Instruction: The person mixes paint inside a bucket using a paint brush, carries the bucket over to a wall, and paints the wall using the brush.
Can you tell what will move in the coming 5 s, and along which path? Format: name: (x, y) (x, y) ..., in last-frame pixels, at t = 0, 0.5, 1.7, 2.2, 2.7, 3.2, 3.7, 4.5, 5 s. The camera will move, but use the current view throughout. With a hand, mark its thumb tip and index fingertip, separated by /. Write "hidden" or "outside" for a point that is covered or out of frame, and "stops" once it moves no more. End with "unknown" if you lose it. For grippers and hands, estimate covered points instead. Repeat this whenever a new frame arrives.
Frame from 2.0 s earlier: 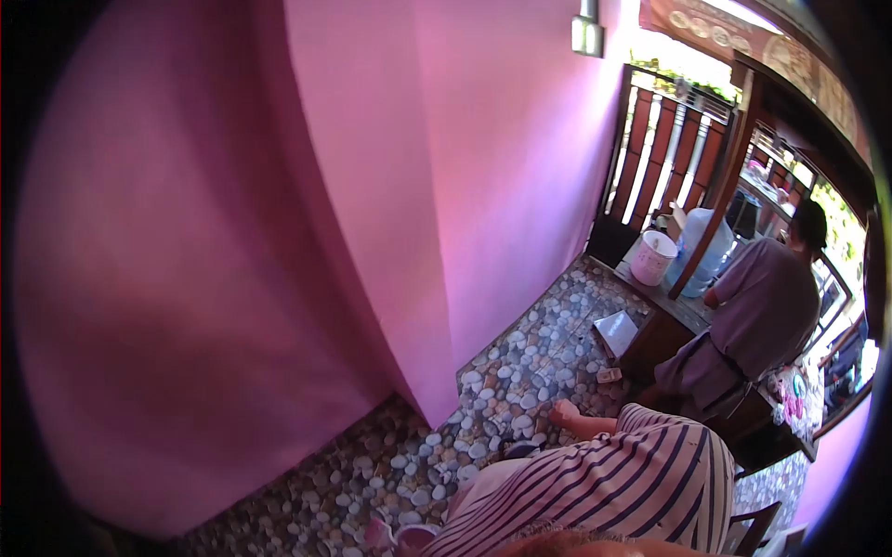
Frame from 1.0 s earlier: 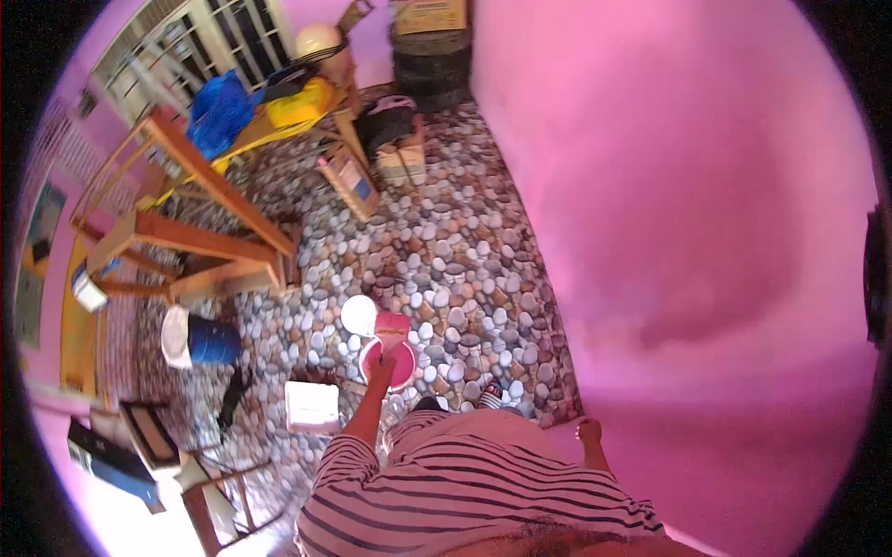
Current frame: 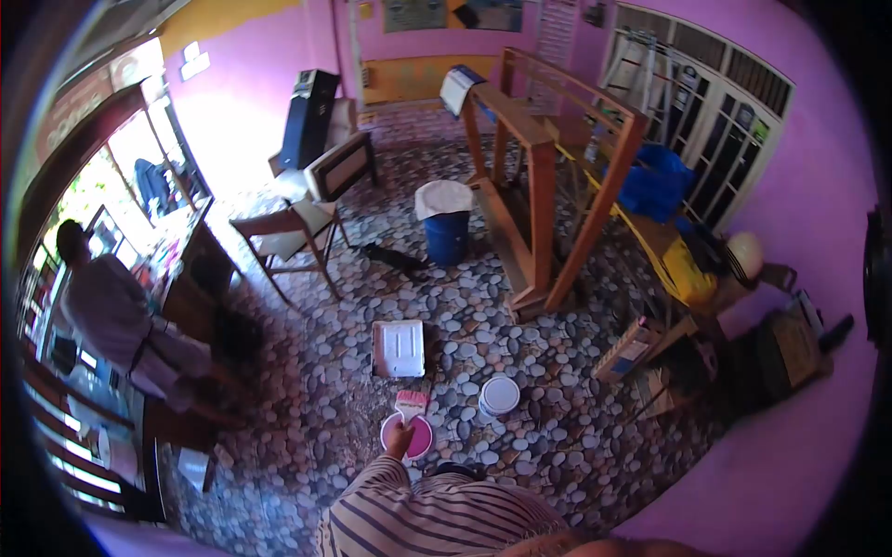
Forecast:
white bucket of pink paint: (407, 437) (410, 496) (452, 555) (438, 541) (440, 538) (442, 545) (444, 555) (447, 554) outside
wide paint brush with white handle: (410, 407) (391, 472) (413, 548) (402, 531) (402, 529) (407, 539) (408, 552) stops
left hand: (415, 425)/(406, 423) (405, 486)/(400, 485) (431, 552)/(426, 554) (417, 535)/(416, 537) (418, 533)/(416, 537) (426, 544)/(418, 546) (429, 555)/outside stops
right hand: (584, 500)/(582, 504) (605, 452)/(607, 453) (597, 444)/(599, 445) (592, 444)/(594, 447) (581, 439)/(584, 442) (575, 436)/(578, 438) (574, 436)/(577, 438) (589, 452)/(591, 454) (594, 452)/(595, 453)

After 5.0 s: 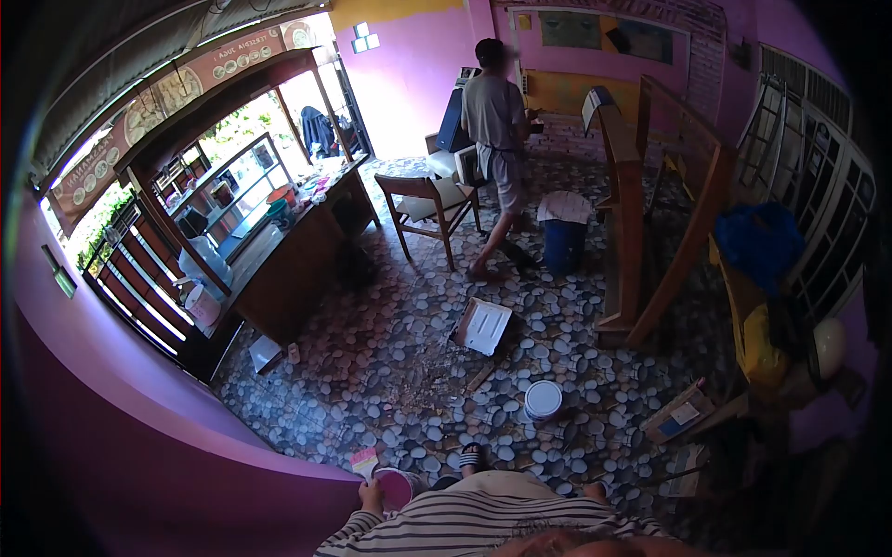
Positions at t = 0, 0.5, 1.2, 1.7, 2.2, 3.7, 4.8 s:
white bucket of pink paint: (393, 489) (390, 497) (394, 471) hidden hidden (348, 456) (276, 305)
wide paint brush with white handle: (365, 464) (355, 466) (361, 447) hidden hidden (327, 437) (252, 293)
left hand: (376, 477)/(371, 477) (369, 480)/(363, 480) (374, 459)/(372, 461) (368, 458)/(367, 461) unknown
right hand: (583, 485)/(585, 488) (586, 494)/(588, 496) (576, 466)/(577, 467) (279, 426)/(279, 415) unknown

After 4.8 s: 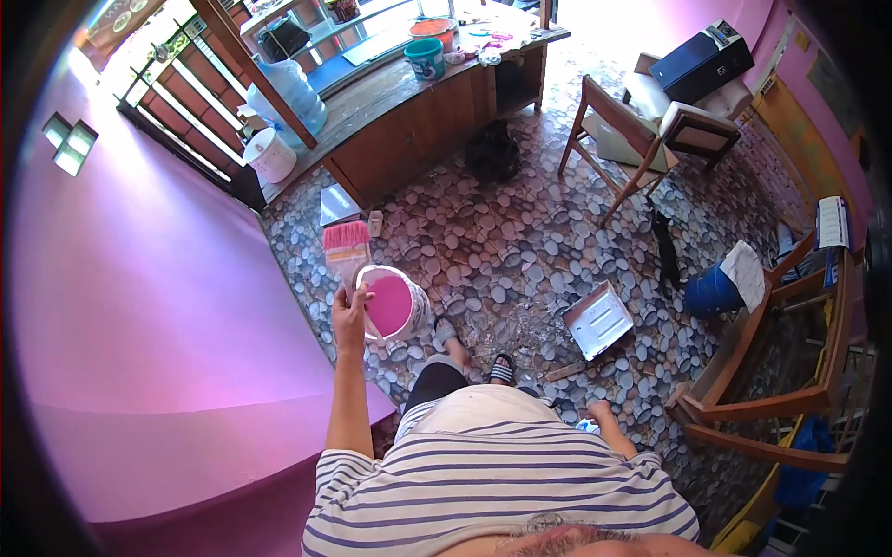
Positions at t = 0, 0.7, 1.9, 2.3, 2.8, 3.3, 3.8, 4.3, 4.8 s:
white bucket of pink paint: (390, 304) (358, 188) (355, 76) (360, 64) (364, 58) (365, 74) stops
wide paint brush with white handle: (347, 253) (322, 138) (327, 42) (339, 31) (347, 30) (328, 59) (335, 56) (342, 49) (334, 61)
left hand: (362, 287)/(360, 285) (329, 161)/(333, 161) (332, 54)/(333, 58) (344, 42)/(344, 46) (350, 38)/(352, 41) (337, 66)/(336, 68) (343, 61)/(343, 63) (350, 55)/(350, 56) (345, 68)/(343, 71)
right hand: (584, 408)/(583, 412) (571, 325)/(571, 331) (511, 168)/(515, 176) (528, 181)/(533, 190) (494, 141)/(499, 145) (476, 108)/(481, 112) (469, 102)/(475, 105) (479, 115)/(484, 119) (469, 87)/(473, 92)

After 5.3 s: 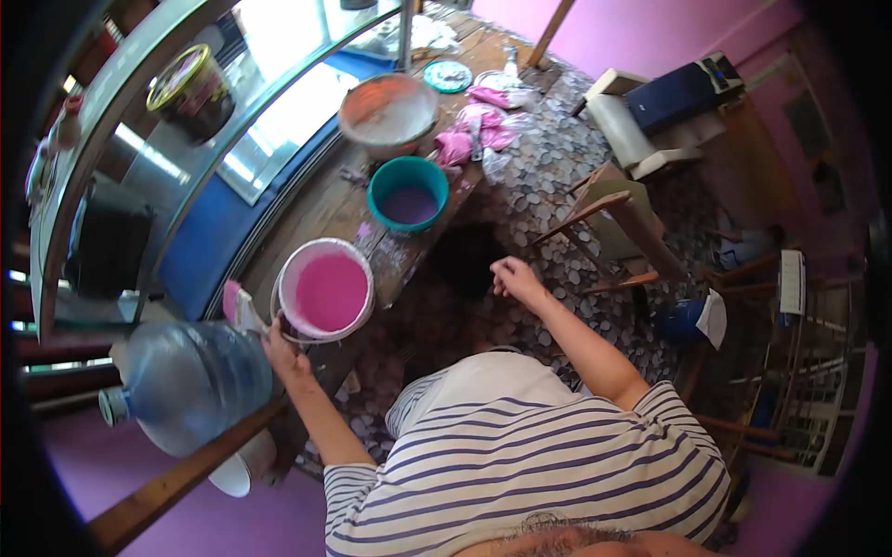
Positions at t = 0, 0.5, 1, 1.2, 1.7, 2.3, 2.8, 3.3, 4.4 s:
wide paint brush with white handle: (243, 311) (256, 339) (257, 342) (256, 342) (255, 340) stops
small teal bucket: (408, 195) (408, 195) (399, 201) (382, 205) (344, 212) (332, 213) (328, 218) (328, 220) (349, 223)
left hand: (276, 319)/(272, 313) (289, 343)/(280, 337) stops
right hand: (494, 265)/(493, 269) (430, 203)/(432, 215) (426, 218)/(425, 215) (414, 221)/(413, 211) (377, 234)/(380, 205) (366, 244)/(378, 206) (365, 251)/(376, 211) (367, 256)/(377, 215) (372, 257)/(379, 244)

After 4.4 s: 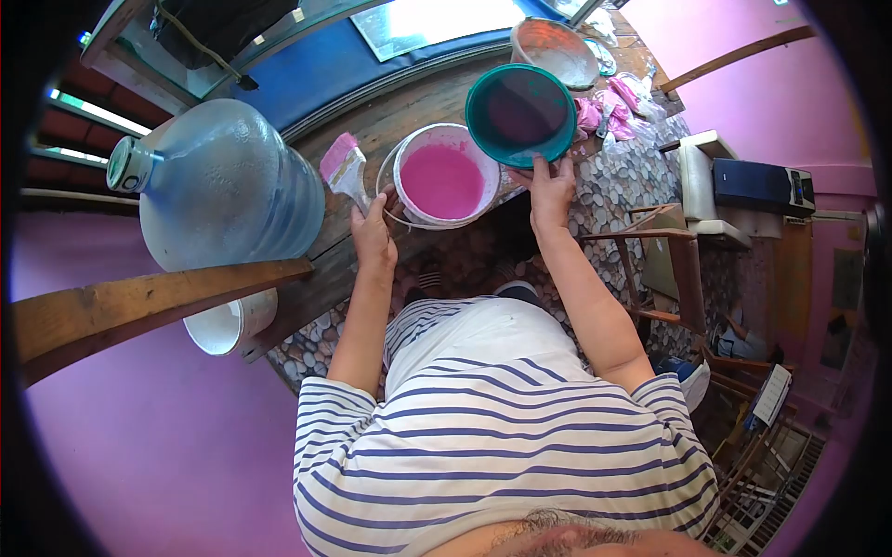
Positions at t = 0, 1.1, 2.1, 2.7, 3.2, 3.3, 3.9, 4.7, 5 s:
wide paint brush with white handle: (346, 170) (347, 172) (345, 177) (353, 152) (359, 158) (359, 160) (358, 165) (355, 156) (356, 155)
narrow paint brush with dark handle: (605, 117) (611, 120) (629, 101) (463, 168) (453, 161) (442, 163) (445, 184) (438, 184) (432, 178)
right hand: (538, 153)/(545, 147) (601, 132)/(598, 141) (629, 120)/(635, 126) (469, 164)/(480, 160) (443, 171)/(453, 167) (438, 166)/(447, 162) (443, 187)/(447, 183) (439, 189)/(445, 183) (435, 181)/(441, 176)

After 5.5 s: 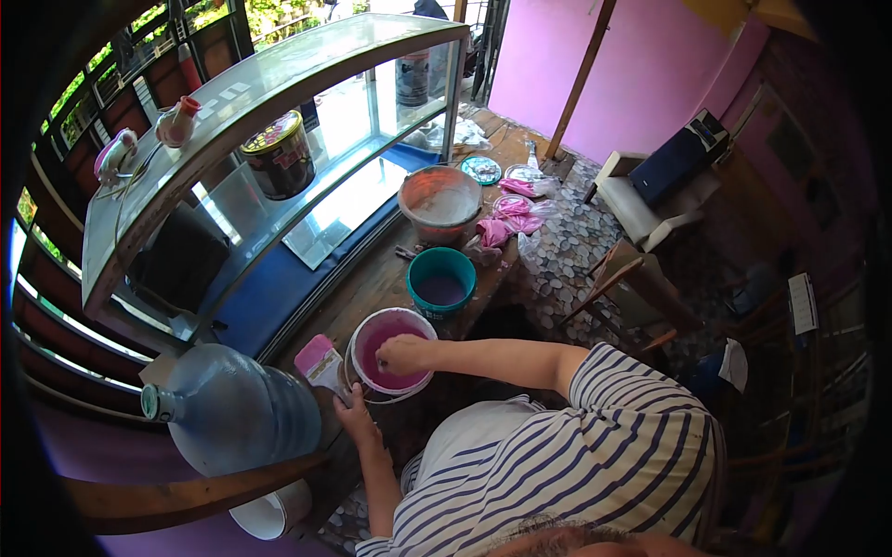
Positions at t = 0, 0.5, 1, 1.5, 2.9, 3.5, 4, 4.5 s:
white bucket of pink paint: (392, 352) (392, 352) (392, 352) (392, 352) (392, 352) (392, 352) (397, 353) (406, 379)
wide paint brush with white handle: (322, 365) (321, 365) (321, 368) hidden (320, 368) (320, 361) (320, 347) (348, 337)
narrow paint brush with dark handle: (382, 363) (389, 363) (394, 361) (395, 349) (397, 338) (409, 331) (440, 312) (537, 254)
right hand: (385, 368)/(389, 360) (391, 363)/(395, 358) (394, 360)/(399, 356) (395, 354)/(399, 346) (396, 343)/(403, 335) (408, 339)/(415, 331) (487, 303)/(483, 309) (551, 273)/(545, 274)

